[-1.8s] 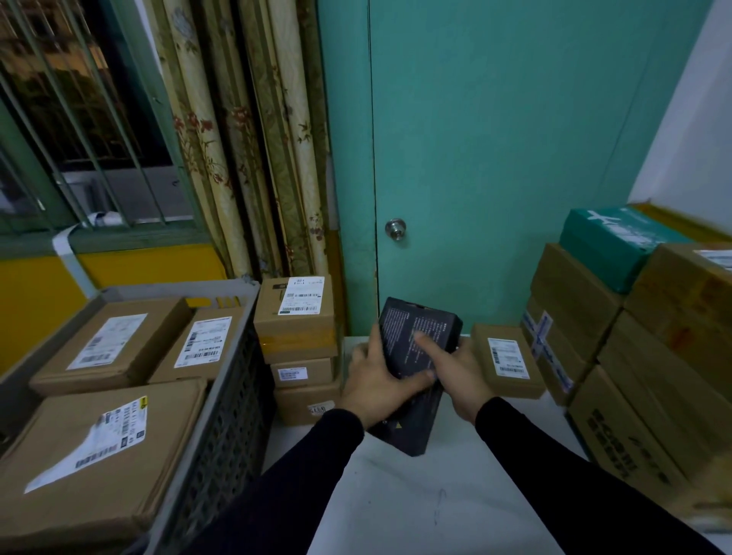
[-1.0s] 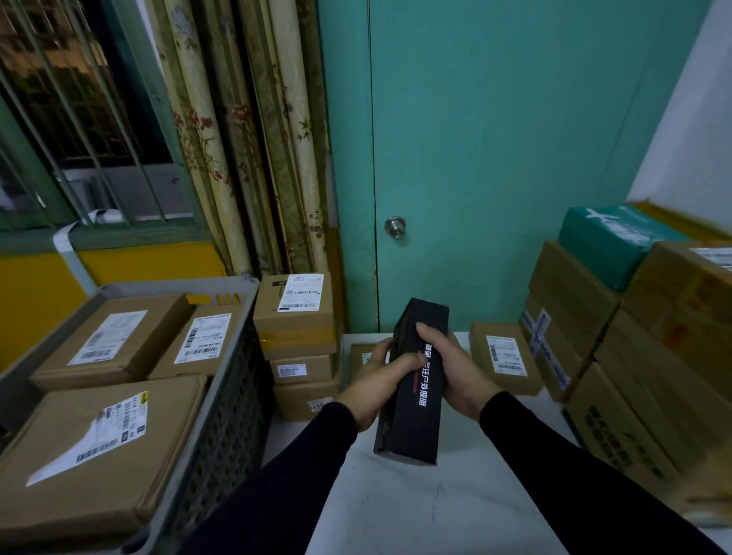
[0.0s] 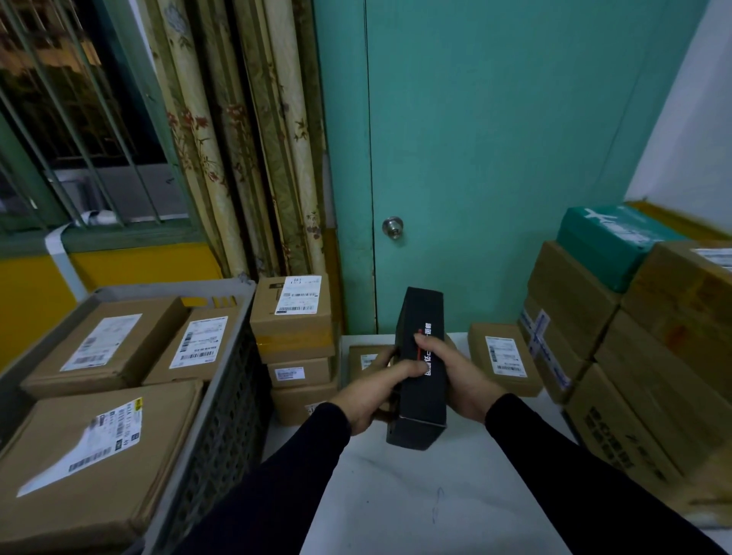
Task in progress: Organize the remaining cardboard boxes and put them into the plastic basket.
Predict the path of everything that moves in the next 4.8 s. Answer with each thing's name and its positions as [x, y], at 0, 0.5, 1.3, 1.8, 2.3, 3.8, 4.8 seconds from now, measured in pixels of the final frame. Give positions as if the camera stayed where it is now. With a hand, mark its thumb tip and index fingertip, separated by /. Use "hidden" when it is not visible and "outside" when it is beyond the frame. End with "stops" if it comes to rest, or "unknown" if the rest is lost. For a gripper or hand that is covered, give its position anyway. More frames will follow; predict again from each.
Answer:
black box with white label: [419, 368] [420, 356] [409, 358] [414, 364] [394, 366] [378, 363] [376, 364]
left hand: [427, 363]/[417, 347] [435, 380]/[412, 335] [429, 335]/[410, 333] [429, 361]/[423, 342] [424, 362]/[394, 344] [374, 376]/[361, 369] [367, 379]/[354, 383]
right hand: [410, 341]/[407, 333] [413, 315]/[431, 314] [422, 317]/[390, 332] [410, 326]/[400, 331] [395, 336]/[391, 336] [395, 380]/[391, 365] [412, 375]/[417, 373]

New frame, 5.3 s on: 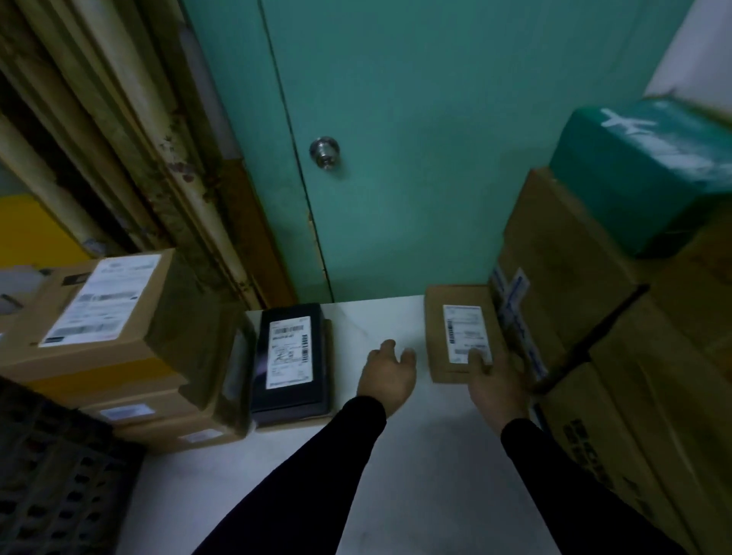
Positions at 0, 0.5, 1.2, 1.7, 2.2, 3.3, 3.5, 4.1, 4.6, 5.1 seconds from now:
flat brown cardboard box with label: [463, 332] [470, 331] [424, 358] [340, 368] [312, 379] [309, 370] [303, 373] [288, 422] [300, 439] [298, 422]
left hand: [409, 346]/[392, 339] [463, 354]/[458, 354] [397, 348]/[411, 349] [307, 382]/[294, 356] [276, 404]/[266, 372] [258, 405]/[244, 371] [240, 390]/[234, 373] [211, 367]/[228, 347] [233, 383]/[247, 364] [245, 403]/[253, 371]
right hand: [473, 349]/[488, 339] [496, 359]/[504, 354] [453, 356]/[460, 333] [335, 376]/[362, 349] [312, 387]/[335, 359] [304, 387]/[321, 348] [288, 401]/[312, 346] [306, 373]/[311, 352] [305, 373]/[316, 346] [307, 387]/[328, 366]

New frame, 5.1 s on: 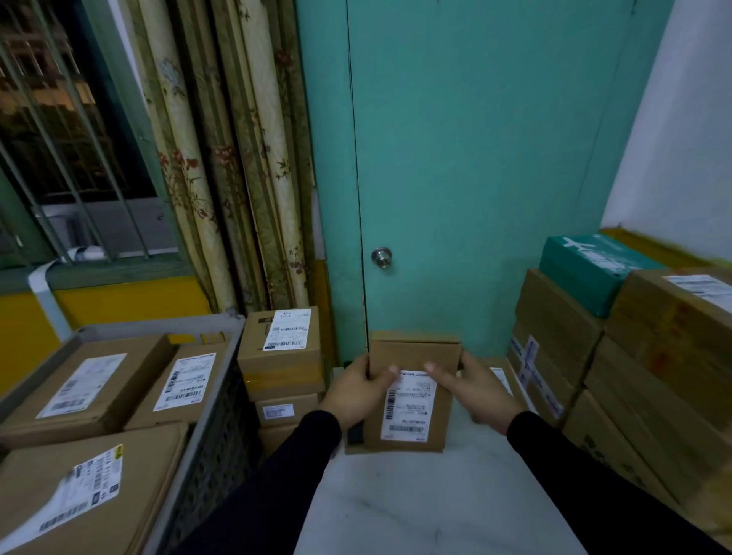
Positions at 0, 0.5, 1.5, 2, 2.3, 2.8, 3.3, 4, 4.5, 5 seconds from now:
flat brown cardboard box with label: [411, 392] [421, 358] [415, 356] [412, 348] [413, 348] [407, 363] [413, 384] [416, 363] [422, 360] [426, 356]
left hand: [400, 362]/[394, 355] [414, 340]/[400, 346] [391, 343]/[396, 346] [409, 364]/[372, 343] [408, 364]/[373, 338] [395, 339]/[364, 330] [396, 335]/[382, 329] [449, 384]/[383, 325] [438, 376]/[418, 340] [444, 369]/[418, 334]
right hand: [425, 361]/[430, 355] [430, 347]/[435, 350] [446, 345]/[435, 354] [422, 370]/[432, 346] [421, 368]/[428, 348] [416, 383]/[415, 360] [423, 338]/[421, 336] [433, 325]/[436, 329] [419, 323]/[400, 334] [428, 317]/[407, 325]

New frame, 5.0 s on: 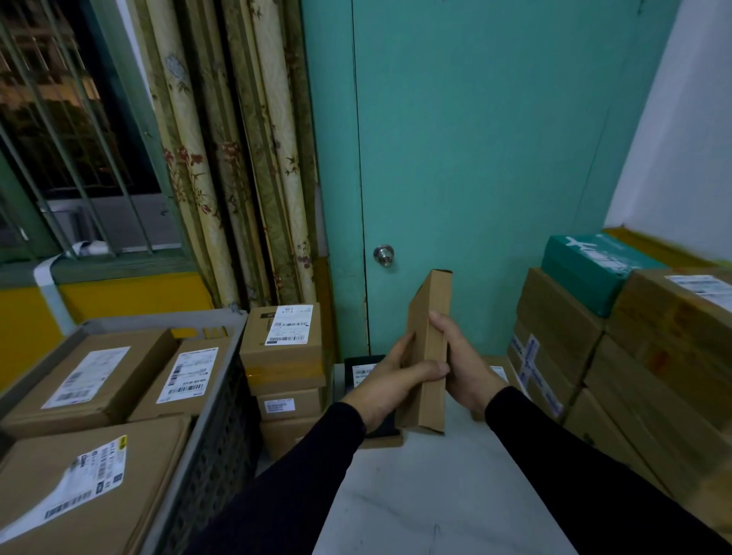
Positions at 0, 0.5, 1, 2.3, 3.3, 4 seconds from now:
flat brown cardboard box with label: [427, 352] [416, 349] [427, 345] [424, 353] [389, 383] [371, 377]
left hand: [445, 366]/[420, 331] [422, 339]/[377, 321] [420, 350]/[411, 336] [436, 353]/[434, 344] [359, 391]/[356, 385] [355, 398]/[348, 384]
right hand: [429, 314]/[409, 322] [443, 318]/[435, 318] [417, 311]/[446, 306] [417, 318]/[406, 326] [417, 399]/[406, 387] [395, 398]/[389, 376]

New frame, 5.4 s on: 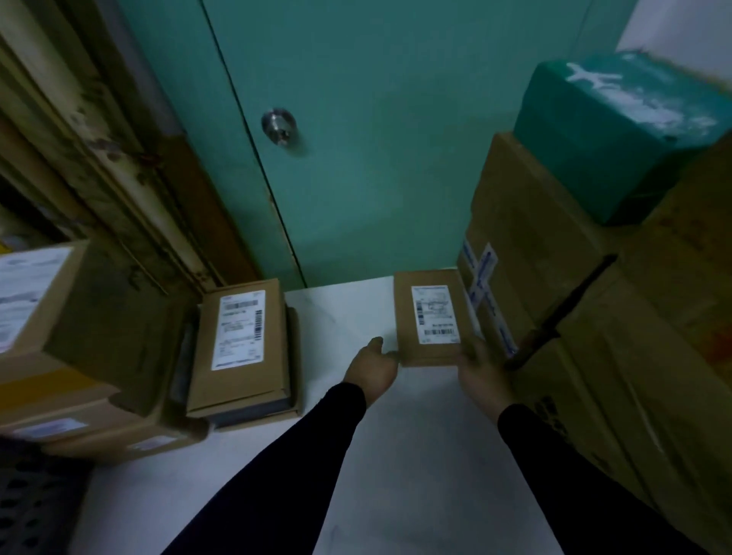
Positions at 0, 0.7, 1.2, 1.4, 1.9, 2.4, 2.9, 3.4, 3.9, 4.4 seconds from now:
flat brown cardboard box with label: [433, 317] [427, 347] [345, 339] [283, 344] [169, 378] [197, 317] [204, 322] [191, 327] [143, 407] [184, 437]
left hand: [393, 351]/[376, 336] [391, 350]/[392, 337] [316, 303]/[323, 320] [259, 367]/[259, 324] [112, 409]/[124, 358] [115, 387]/[103, 314] [156, 424]/[138, 324] [137, 426]/[123, 340] outside/[58, 305] [45, 344]/[99, 330]
right hand: [463, 351]/[465, 342] [449, 353]/[466, 327] [364, 333]/[382, 319] [274, 362]/[312, 327] [150, 404]/[215, 344] [242, 387]/[268, 273] [203, 392]/[267, 293] [193, 392]/[248, 299] [170, 430]/[185, 378] [179, 324]/[201, 304]

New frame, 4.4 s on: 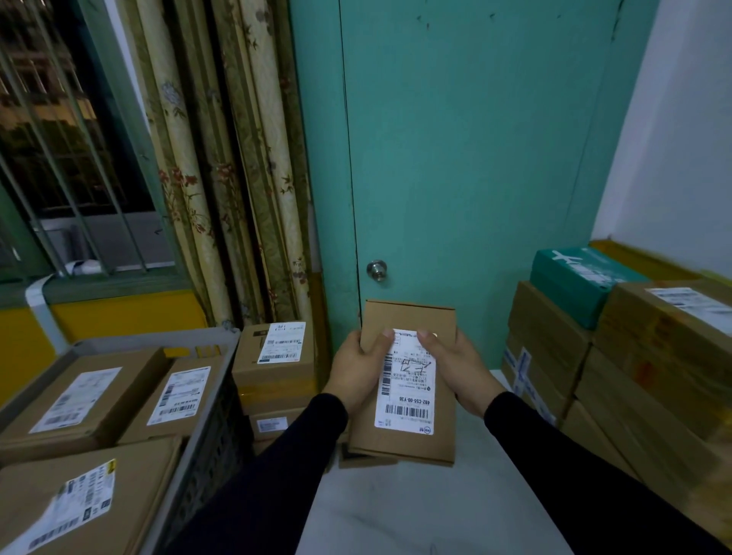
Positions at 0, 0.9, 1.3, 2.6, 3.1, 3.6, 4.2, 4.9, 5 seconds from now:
flat brown cardboard box with label: [406, 382] [416, 362] [408, 348] [408, 338] [405, 338] [394, 352] [399, 382] [402, 357] [404, 342]
left hand: [391, 328]/[385, 334] [392, 325]/[401, 342] [412, 340]/[389, 342] [396, 351]/[372, 332] [396, 348]/[371, 323] [379, 310]/[359, 311] [383, 322]/[370, 319] [390, 331]/[379, 316] [386, 338]/[378, 313]
right hand: [416, 332]/[416, 329] [433, 326]/[430, 330] [417, 336]/[421, 338] [420, 354]/[424, 331] [409, 351]/[423, 329] [406, 355]/[407, 343] [412, 327]/[412, 322] [415, 337]/[421, 324] [418, 340]/[425, 319]

